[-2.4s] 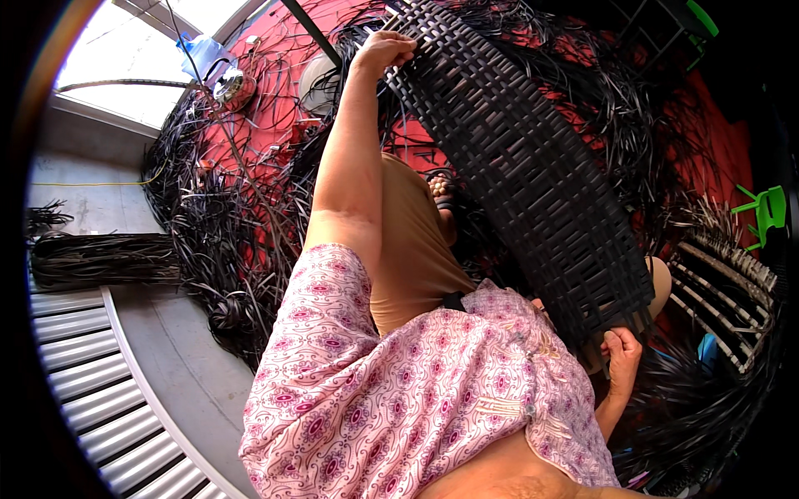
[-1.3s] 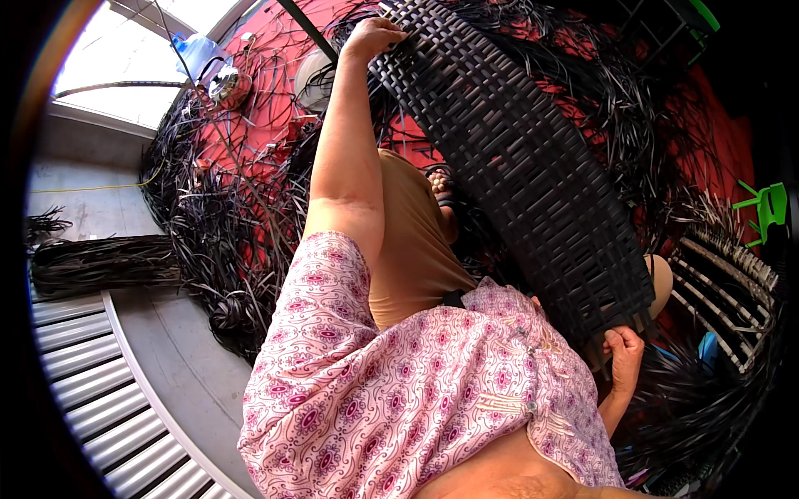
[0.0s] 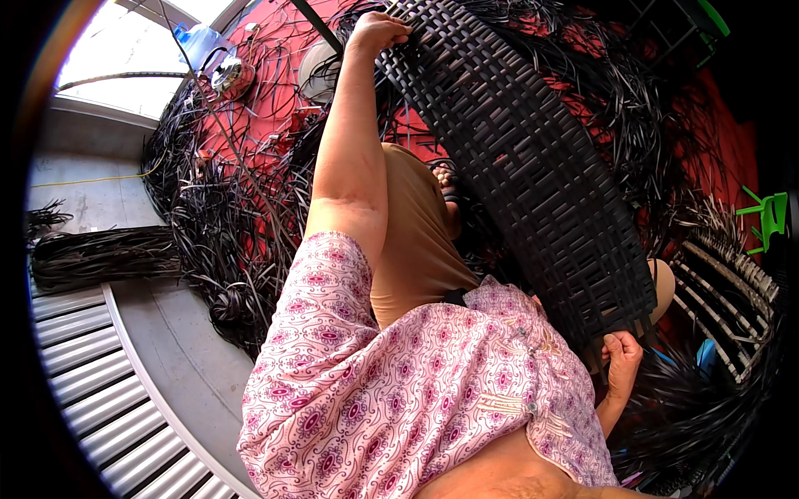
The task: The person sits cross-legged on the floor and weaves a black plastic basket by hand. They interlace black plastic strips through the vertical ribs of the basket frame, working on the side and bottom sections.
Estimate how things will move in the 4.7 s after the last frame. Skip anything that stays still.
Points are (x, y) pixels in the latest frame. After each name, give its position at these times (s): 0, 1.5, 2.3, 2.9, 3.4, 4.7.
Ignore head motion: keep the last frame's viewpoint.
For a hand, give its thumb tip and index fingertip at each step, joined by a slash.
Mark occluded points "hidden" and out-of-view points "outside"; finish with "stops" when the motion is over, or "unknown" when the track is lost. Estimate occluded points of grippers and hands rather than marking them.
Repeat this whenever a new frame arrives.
left hand: (410, 29)/(406, 27) (389, 19)/(384, 15) (395, 19)/(390, 17) (393, 20)/(389, 18) (397, 22)/(393, 17) (391, 18)/(389, 19)

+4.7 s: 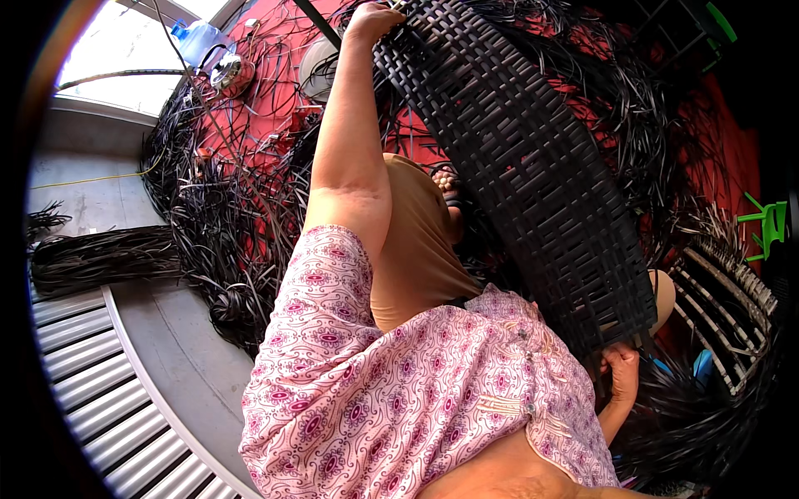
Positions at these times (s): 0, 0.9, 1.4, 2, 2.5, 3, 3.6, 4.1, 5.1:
black woven plastic basket: (531, 165) (528, 156) (516, 145) (512, 119) (520, 137) (508, 109) (524, 110) (579, 192) (630, 177)
black plastic strip: (406, 21) (399, 6) outside outside outside (393, 5) hidden hidden hidden
left hand: (401, 17)/(398, 17) (387, 1)/(384, 3) outside (390, 0)/(376, 11) outside outside outside/(380, 1) (574, 140)/(598, 103) outside
right hand: (604, 351)/(603, 359) (600, 354)/(602, 363) (601, 366)/(601, 363) (601, 363)/(602, 344) (602, 360)/(605, 339) (605, 364)/(609, 344) (604, 365)/(620, 357) (618, 318)/(622, 326) (712, 168)/(701, 163)

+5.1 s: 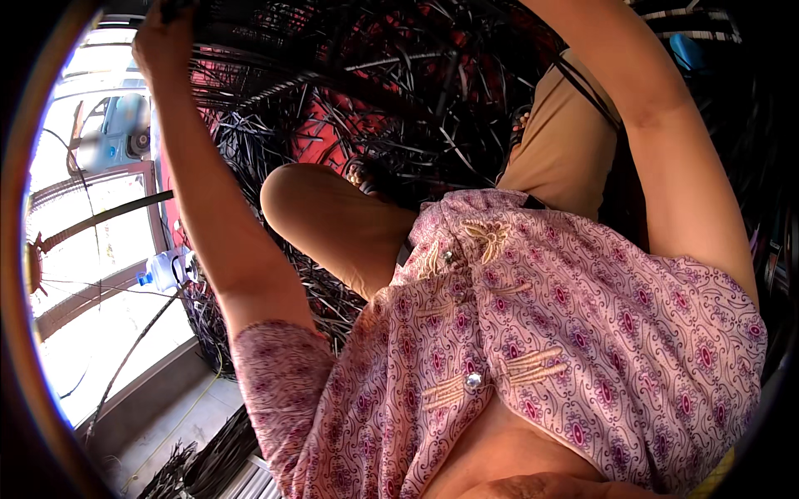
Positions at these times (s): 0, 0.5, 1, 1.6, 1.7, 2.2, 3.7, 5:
black woven plastic basket: (343, 37) (289, 52) (253, 66) (250, 20) (288, 28) (345, 48) (320, 45) (363, 48)
right hand: outside (400, 35)/(395, 41) (416, 25)/(404, 28) outside/(677, 9) (704, 49)/(705, 57) (658, 149)/(635, 80) (528, 101)/(539, 99) (515, 60)/(521, 73)

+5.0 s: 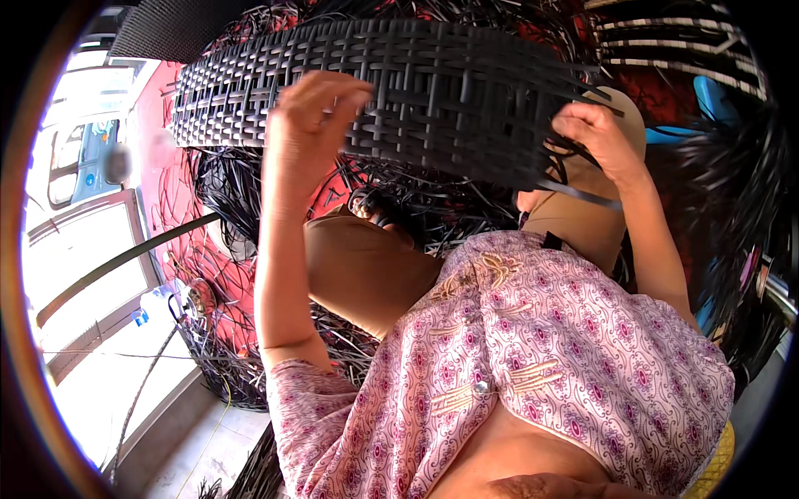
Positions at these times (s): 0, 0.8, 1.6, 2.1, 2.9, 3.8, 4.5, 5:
black woven plastic basket: (387, 97) (375, 98) (369, 103) (373, 98) (341, 100) (326, 178) (307, 211) (299, 219)
left hand: (355, 94)/(359, 86) (449, 132)/(452, 118) (447, 133)/(445, 109) (472, 142)/(457, 113) (427, 128)/(420, 103) (416, 198)/(385, 184) (336, 226)/(307, 210) (273, 248)/(261, 246)
right hand: (555, 124)/(557, 134) (552, 128)/(542, 137) (550, 143)/(543, 134) (541, 90)/(535, 84) (470, 172)/(465, 116) (538, 202)/(522, 169) (518, 192)/(479, 167) (524, 198)/(486, 176)

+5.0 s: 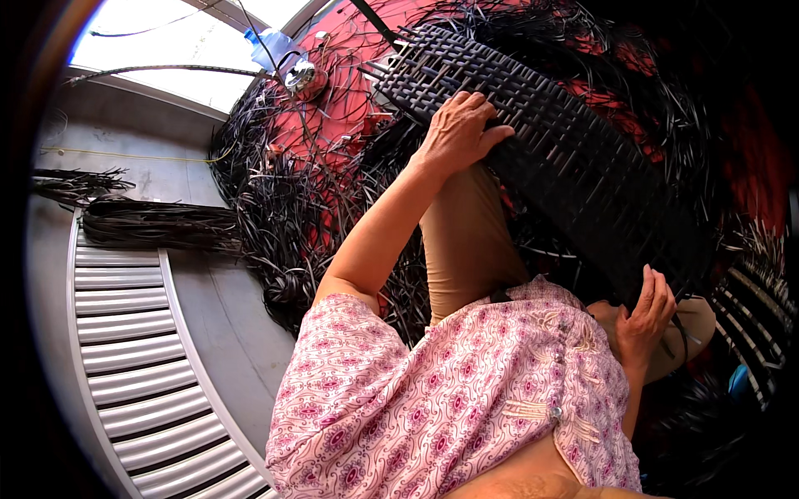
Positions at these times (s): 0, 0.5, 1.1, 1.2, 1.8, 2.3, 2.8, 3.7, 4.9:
black woven plastic basket: (549, 143) (545, 140) (542, 137) (541, 136) (551, 142) (584, 164) (611, 192) (564, 131) (566, 141)
left hand: (508, 128)/(494, 115) (484, 97)/(469, 80) (445, 65)/(428, 63) (446, 63)/(427, 54) (430, 78)/(423, 65) (539, 168)/(548, 121) (610, 233)/(619, 176) (660, 259)/(666, 217) (417, 37)/(411, 43)
right hand: (634, 304)/(650, 267) (636, 302)/(651, 266) (637, 304)/(652, 267) (639, 301)/(653, 266) (637, 299)/(652, 265) (638, 296)/(655, 259) (630, 294)/(662, 267) (691, 266)/(683, 266) (712, 252)/(703, 254)

